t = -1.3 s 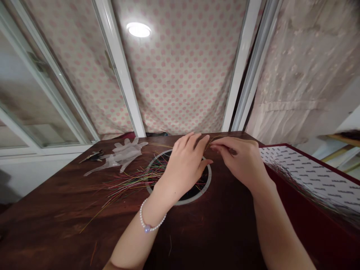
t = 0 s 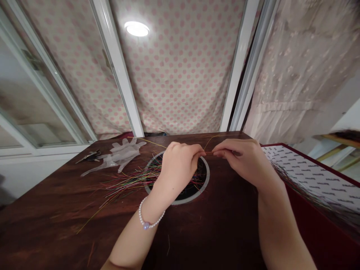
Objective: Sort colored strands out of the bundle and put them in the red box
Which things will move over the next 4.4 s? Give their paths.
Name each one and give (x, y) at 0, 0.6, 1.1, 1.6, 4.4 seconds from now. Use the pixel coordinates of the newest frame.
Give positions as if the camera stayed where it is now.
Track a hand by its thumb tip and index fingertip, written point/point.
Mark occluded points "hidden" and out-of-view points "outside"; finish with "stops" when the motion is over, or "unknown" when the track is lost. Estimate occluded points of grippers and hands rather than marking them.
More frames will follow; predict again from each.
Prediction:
thin yellow-orange strand: (206, 152) (192, 158) (191, 148) (190, 151) hidden
left hand: (200, 151)/(204, 156) (193, 130)/(196, 135) (182, 126)/(186, 132) (175, 125)/(176, 124) (172, 163)/(172, 163)
right hand: (221, 150)/(214, 153) (193, 149)/(189, 145) (192, 148)/(186, 156) (190, 153)/(183, 159) (281, 159)/(288, 155)

